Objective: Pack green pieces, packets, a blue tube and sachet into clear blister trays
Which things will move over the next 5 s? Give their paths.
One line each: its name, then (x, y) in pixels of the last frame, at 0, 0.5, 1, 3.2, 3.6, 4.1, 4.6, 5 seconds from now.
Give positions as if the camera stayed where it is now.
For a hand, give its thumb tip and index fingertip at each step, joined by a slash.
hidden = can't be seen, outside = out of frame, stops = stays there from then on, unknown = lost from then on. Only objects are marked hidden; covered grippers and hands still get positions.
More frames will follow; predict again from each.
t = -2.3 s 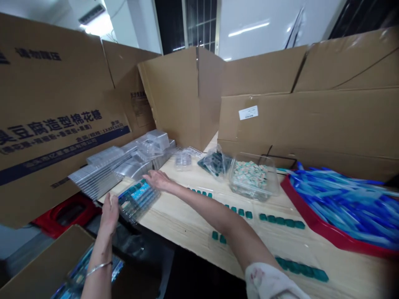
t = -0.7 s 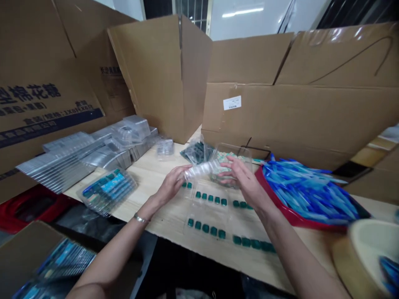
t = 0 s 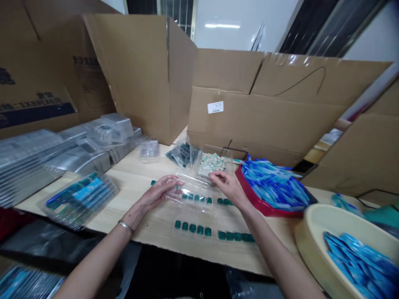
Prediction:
clear blister tray: (190, 189) (201, 178) (196, 178) (194, 179) stops
left hand: (176, 183)/(180, 179) (186, 171)/(187, 170) stops
right hand: (211, 177)/(208, 176) (218, 160)/(217, 161) (218, 158)/(218, 161) (216, 158)/(216, 159) (216, 157)/(216, 159) (214, 157)/(215, 160) (215, 158)/(216, 160) (214, 156)/(213, 158)

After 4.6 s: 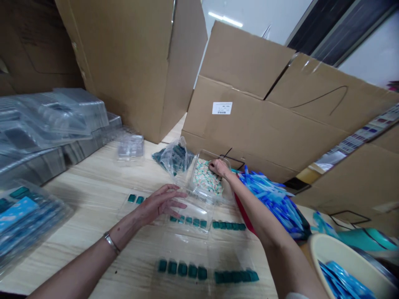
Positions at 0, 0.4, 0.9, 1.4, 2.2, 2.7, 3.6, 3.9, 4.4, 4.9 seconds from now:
small white-green packet: hidden hidden hidden hidden hidden hidden (201, 189) (179, 203) (180, 205) (181, 208)
right hand: (211, 167)/(210, 169) (210, 165)/(208, 166) (207, 166)/(208, 169) (208, 167)/(206, 169) (208, 168)/(206, 169) (206, 168)/(207, 170) (203, 191)/(198, 187) (185, 215)/(177, 207) (182, 216)/(176, 217) unknown

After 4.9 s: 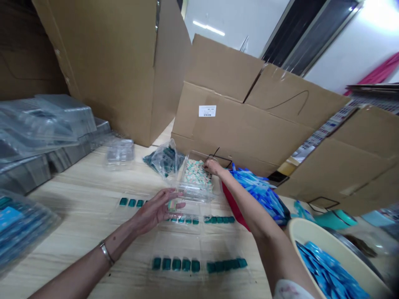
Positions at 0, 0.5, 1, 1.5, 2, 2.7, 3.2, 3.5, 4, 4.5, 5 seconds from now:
clear blister tray: (189, 204) (187, 201) (181, 203) (190, 206) (191, 210) (194, 216) (197, 218) (197, 217) (197, 216) (194, 215) (82, 241)
small white-green packet: hidden (203, 162) (169, 206) (171, 206) (172, 208) (177, 217) (177, 214) (174, 212) (178, 214) (172, 209) (46, 273)
blue tube: hidden hidden hidden hidden hidden (196, 197) (198, 198) (197, 197) (197, 198) (194, 193) (80, 209)
shiny blue sachet: hidden hidden hidden hidden hidden hidden hidden hidden (243, 225) (196, 215) (105, 230)
left hand: (170, 193)/(176, 191) (169, 193)/(175, 189) (169, 194)/(175, 191) (170, 195)/(176, 190) (173, 199)/(178, 193) (177, 205)/(183, 199) (178, 205)/(184, 196) (176, 205)/(182, 198) (176, 204)/(183, 198) (172, 198)/(179, 193) (31, 262)/(52, 240)

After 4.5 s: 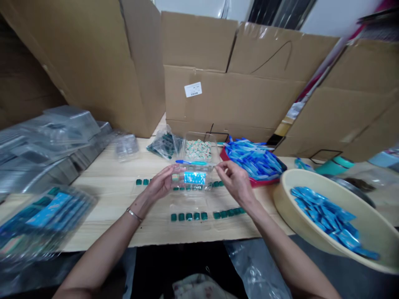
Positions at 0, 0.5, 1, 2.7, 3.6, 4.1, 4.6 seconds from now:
clear blister tray: (191, 175) (115, 195) (116, 245) (109, 234) (108, 222) stops
clear tray of green pieces: (152, 182) (157, 182) (145, 176) (109, 221) hidden hidden (99, 220)
small white-green packet: (176, 178) (98, 218) (103, 274) (100, 256) hidden hidden hidden
blue tube: (191, 163) (109, 177) (110, 229) (105, 218) hidden hidden hidden
shiny blue sachet: (195, 178) (128, 192) (127, 238) (121, 225) (114, 219) stops
left hand: (174, 169)/(179, 165) (88, 211)/(95, 201) (87, 276)/(93, 258) (76, 258)/(66, 248) (140, 158)/(140, 153) (130, 146)/(127, 140) (123, 145)/(124, 143)
right hand: (217, 170)/(217, 170) (162, 196)/(161, 198) (155, 187)/(152, 188) (128, 210)/(123, 206) (186, 172)/(186, 176) (211, 189)/(210, 192) (210, 192)/(207, 195)

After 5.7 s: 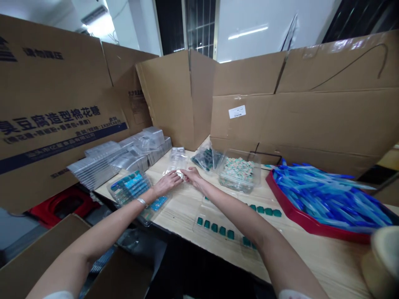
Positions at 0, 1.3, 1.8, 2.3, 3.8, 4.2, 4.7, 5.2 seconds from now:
clear blister tray: (178, 173) (210, 161) stops
left hand: (178, 182)/(184, 183) (201, 163)/(201, 161) (203, 164)/(203, 161) stops
right hand: (181, 170)/(183, 171) (251, 160)/(248, 163) (253, 180)/(251, 180) (246, 184)/(245, 184) (244, 176)/(241, 176) (246, 174)/(242, 174) (245, 174)/(245, 175) (242, 175)/(240, 174)

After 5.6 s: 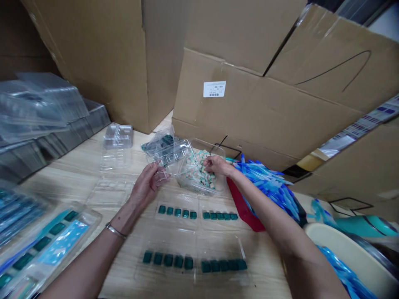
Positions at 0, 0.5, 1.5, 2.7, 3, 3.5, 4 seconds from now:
clear blister tray: (173, 161) (173, 168) (179, 171) (179, 173) (179, 171) (177, 172) (181, 174)
small white-green packet: (205, 164) (176, 174) (166, 180) (166, 179) (166, 179) (165, 180) (171, 185)
small white-green packet: hidden hidden hidden hidden (206, 169) (208, 165) (171, 179)
left hand: (159, 167)/(161, 162) (163, 171)/(167, 164) (161, 169)/(165, 165) (162, 170)/(166, 167) (162, 170)/(166, 167) (162, 170)/(166, 166) (166, 173)/(172, 169)
right hand: (207, 170)/(205, 168) (177, 176)/(177, 174) (216, 168)/(213, 169) (211, 176)/(208, 176) (211, 175)/(207, 175) (212, 171)/(210, 169) (171, 182)/(173, 183)

